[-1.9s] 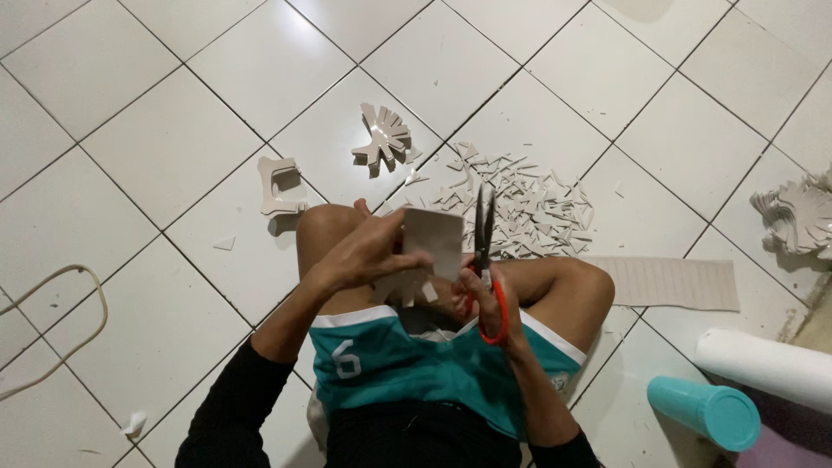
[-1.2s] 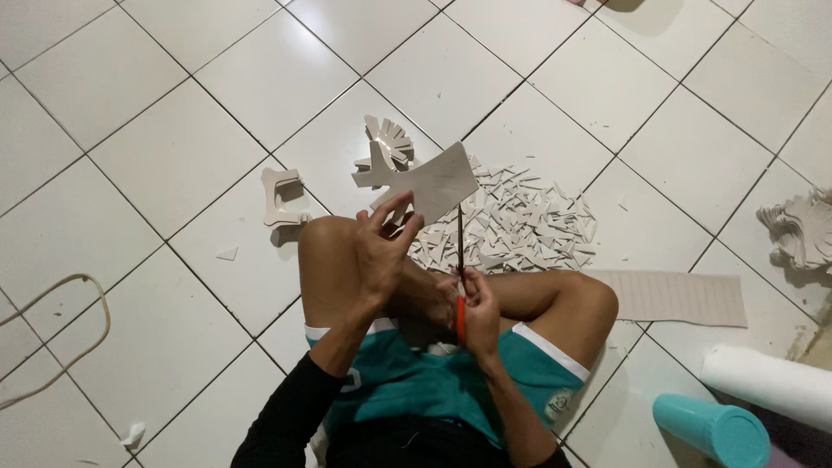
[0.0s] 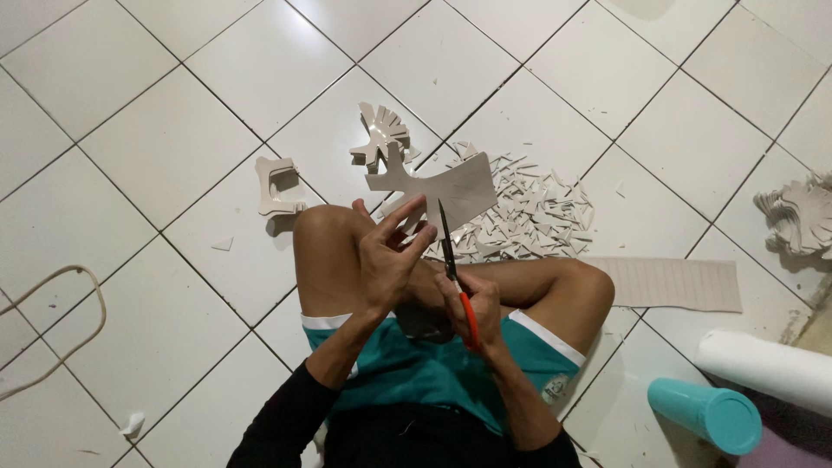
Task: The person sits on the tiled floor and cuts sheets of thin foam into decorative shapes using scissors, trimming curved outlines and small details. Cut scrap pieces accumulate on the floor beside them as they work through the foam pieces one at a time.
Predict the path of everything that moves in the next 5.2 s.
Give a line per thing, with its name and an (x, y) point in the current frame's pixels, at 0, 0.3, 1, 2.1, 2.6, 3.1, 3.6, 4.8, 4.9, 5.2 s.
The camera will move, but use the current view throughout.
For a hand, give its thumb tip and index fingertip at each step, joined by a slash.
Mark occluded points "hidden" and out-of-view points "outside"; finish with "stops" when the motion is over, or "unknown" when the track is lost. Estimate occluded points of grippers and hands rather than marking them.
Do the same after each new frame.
orange-handled scissors: (454, 276) (455, 279) (469, 280) (472, 271) (470, 269) (462, 274) (459, 279) (508, 247) (487, 254) (453, 275)
branch-shaped foam cutout: (435, 190) (438, 199) (451, 233) (448, 238) (456, 238) (419, 233) (420, 245) (451, 214) (433, 193) (421, 175)
left hand: (434, 231)/(422, 197) (417, 220)/(396, 159) (430, 223)/(451, 199) (436, 237)/(425, 227) (440, 238)/(434, 223) (421, 223)/(406, 230) (424, 234)/(419, 230) (449, 245)/(441, 218) (431, 225)/(420, 201) (422, 211)/(410, 180)
right hand: (439, 276)/(441, 296) (442, 282)/(447, 283) (451, 287)/(442, 295) (475, 274)/(452, 269) (457, 268)/(441, 267) (450, 281)/(449, 284) (448, 287)/(450, 288) (482, 245)/(482, 241) (468, 253)/(472, 241) (447, 282)/(437, 276)

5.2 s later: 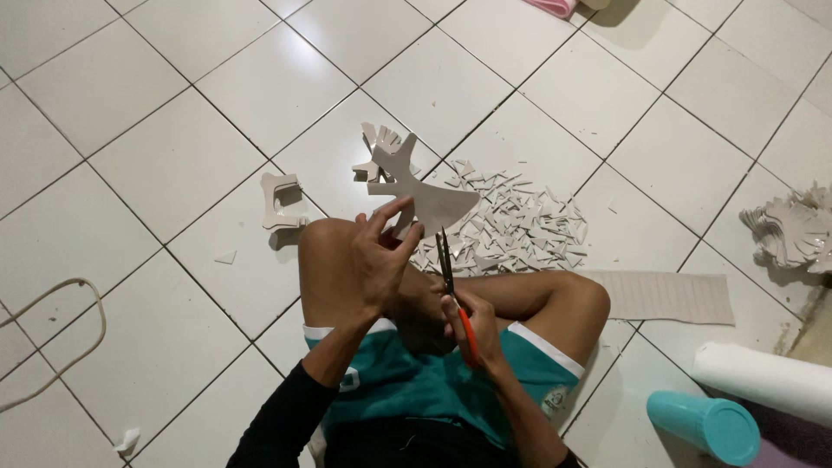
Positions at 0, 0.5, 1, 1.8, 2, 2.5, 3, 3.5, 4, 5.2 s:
orange-handled scissors: (451, 292) (455, 287) (455, 286) (460, 285) (462, 286) (461, 284) (468, 285) (469, 285) (469, 290) (448, 298)
branch-shaped foam cutout: (420, 195) (432, 202) (432, 201) (444, 231) (443, 232) (439, 239) (446, 246) (449, 262) (457, 265) (399, 184)
left hand: (421, 229)/(409, 200) (433, 239)/(423, 207) (434, 240)/(424, 205) (430, 243)/(386, 179) (430, 244)/(391, 183) (424, 243)/(425, 229) (407, 257)/(419, 250) (439, 242)/(426, 241) (439, 247)/(425, 249) (411, 220)/(398, 195)
right hand: (445, 299)/(435, 294) (445, 291)/(434, 282) (445, 291)/(432, 281) (445, 287)/(437, 294) (449, 292)/(439, 297) (454, 295)/(451, 316) (460, 286)/(459, 312) (471, 290)/(455, 296) (463, 297)/(444, 303) (441, 301)/(432, 300)

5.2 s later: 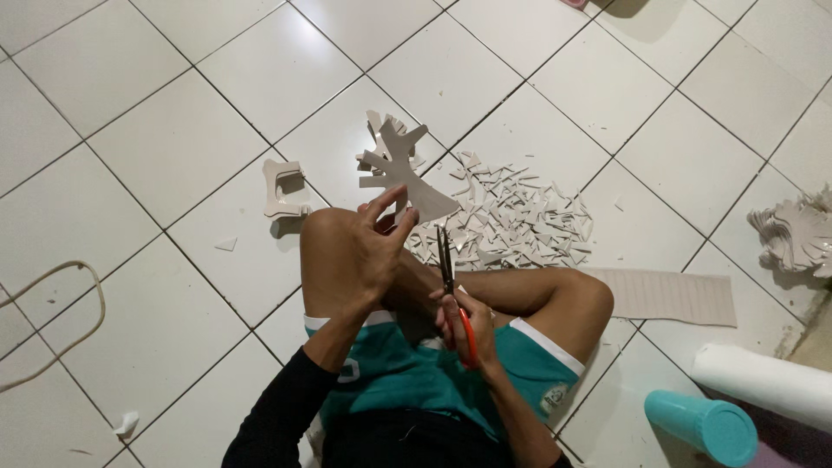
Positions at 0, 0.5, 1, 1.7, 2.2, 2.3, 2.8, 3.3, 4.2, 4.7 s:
orange-handled scissors: (451, 292) (456, 283) (460, 285) (464, 283) (463, 284) (463, 283) (468, 281) (467, 284) (467, 288) (473, 299)
branch-shaped foam cutout: (406, 175) (423, 191) (426, 194) (435, 228) (430, 232) (429, 233) (445, 257) (456, 265) (458, 265) (405, 165)
left hand: (417, 213)/(404, 187) (434, 235)/(423, 204) (438, 236)/(407, 189) (430, 238)/(398, 183) (422, 238)/(412, 213) (423, 239)/(423, 221) (412, 252)/(424, 249) (446, 249)/(443, 219) (445, 255)/(440, 223) (394, 149)/(371, 121)
right hand: (444, 295)/(435, 294) (444, 285)/(433, 277) (443, 286)/(444, 306) (449, 287)/(443, 304) (451, 290)/(447, 316) (456, 292)/(441, 305) (463, 283)/(459, 313) (463, 285)/(452, 314) (462, 290)/(447, 311) (467, 304)/(457, 315)

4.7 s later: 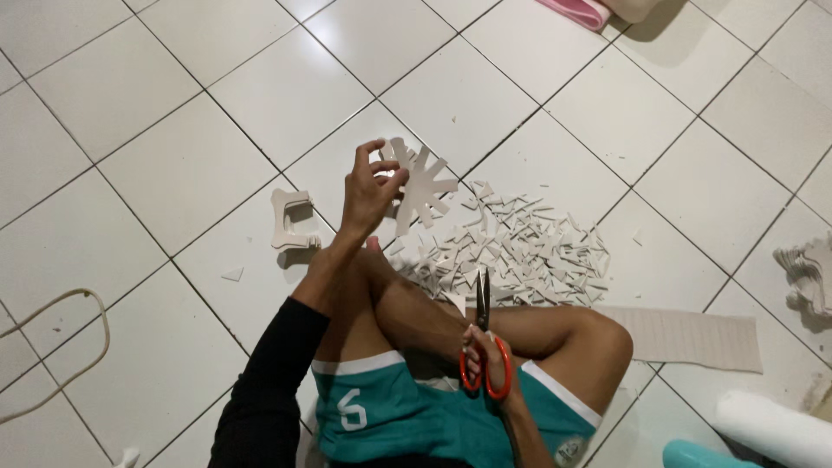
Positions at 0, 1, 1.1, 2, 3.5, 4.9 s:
orange-handled scissors: (484, 331) (477, 321) (472, 300) (477, 267) stops
branch-shaped foam cutout: (416, 187) (400, 178) (401, 178) (414, 188) (353, 184) (362, 209)
stack of branch-shaped foam cutouts: (397, 159) (397, 159) (397, 159) (404, 177) (340, 181) (357, 208)
left hand: (405, 171)/(382, 143) (389, 196)/(386, 179) (396, 196)/(396, 176) (406, 202)/(412, 198) (320, 225)/(306, 188) (310, 210)/(300, 215)
right hand: (476, 328)/(466, 338) (465, 327)/(469, 326) (461, 314)/(476, 301) (426, 194)/(429, 188) (359, 192)/(363, 178) (378, 217)/(373, 202)

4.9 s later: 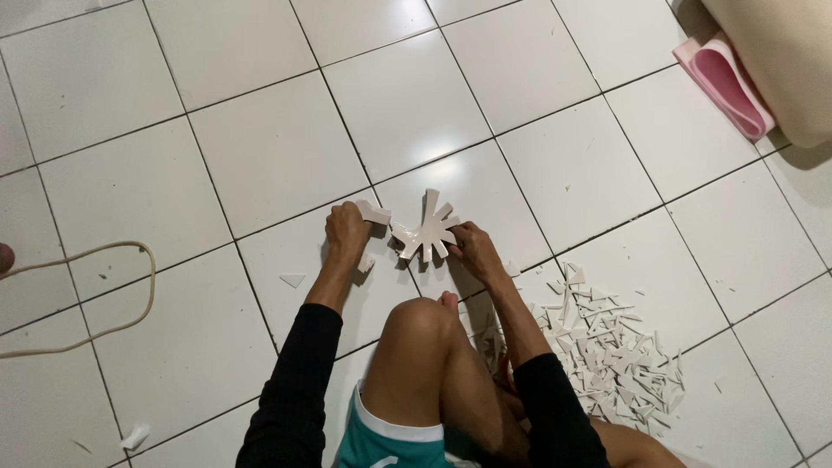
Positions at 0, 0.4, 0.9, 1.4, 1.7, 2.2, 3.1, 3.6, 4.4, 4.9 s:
orange-handled scissors: (537, 345) (537, 345) (537, 345) (537, 345) (537, 345) (537, 345) (537, 345) (537, 345) (526, 337) (562, 378)
branch-shaped foam cutout: (428, 229) (408, 230) (406, 226) (412, 210) stops
stack of branch-shaped foam cutouts: (428, 233) (408, 234) (406, 230) (411, 216) stops
stack of U-shaped foam cutouts: (363, 231) (368, 229) (369, 227) (379, 215) stops
long ribbed foam strip: outside outside outside outside outside outside outside (684, 397) (548, 292) (572, 281)
left hand: (373, 209)/(361, 210) (376, 210)/(365, 202) (383, 218)/(364, 215) (466, 268)/(462, 251) (502, 316)/(505, 305) (497, 322)/(504, 309) (488, 323)/(495, 308) (556, 386)/(568, 350) (513, 276)/(508, 258) (510, 256)/(504, 253)
right hand: (439, 241)/(439, 223) (421, 235)/(417, 215) (426, 229)/(434, 204) (443, 280)/(444, 258) (489, 369)/(490, 352) (558, 394)/(561, 384) (703, 450)/(706, 453) (611, 382)/(622, 365) (500, 333)/(537, 299) (525, 360)/(526, 352)

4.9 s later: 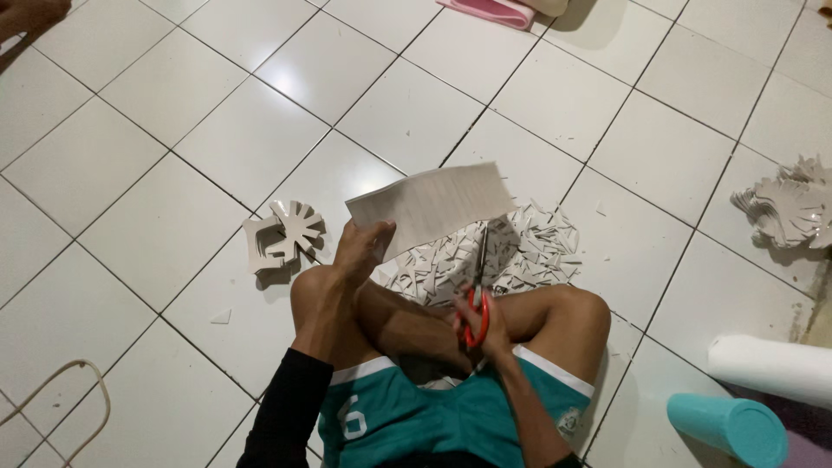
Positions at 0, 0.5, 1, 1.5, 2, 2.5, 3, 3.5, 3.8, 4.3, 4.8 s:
orange-handled scissors: (477, 289) (456, 307) (457, 311) (458, 309) (449, 323) (489, 289) (494, 277) (488, 274) (462, 314) (441, 312) (442, 315)
long ribbed foam strip: (429, 208) (436, 234) (440, 245) (452, 264) (448, 251) (411, 301) stops
small rectangular foam piece: hidden hidden hidden hidden (398, 280) (418, 312) (425, 283) (432, 280) (404, 236) (427, 229) (429, 232)
left hand: (391, 220)/(389, 222) (416, 247)/(398, 245) (418, 260)/(408, 257) (428, 281)/(428, 275) (405, 284)/(398, 268) (419, 324)/(422, 287) (423, 294)/(414, 271) (421, 295)/(412, 266) (394, 252)/(392, 232) (414, 259)/(402, 227) (418, 263)/(404, 230)
right hand: (456, 297)/(458, 291) (448, 313)/(440, 310) (447, 316)/(445, 333) (454, 309)/(452, 336) (460, 327)/(438, 340) (462, 298)/(468, 290) (460, 284)/(477, 281) (455, 283)/(468, 275) (453, 319)/(442, 314) (434, 318)/(423, 309) (436, 321)/(429, 325)

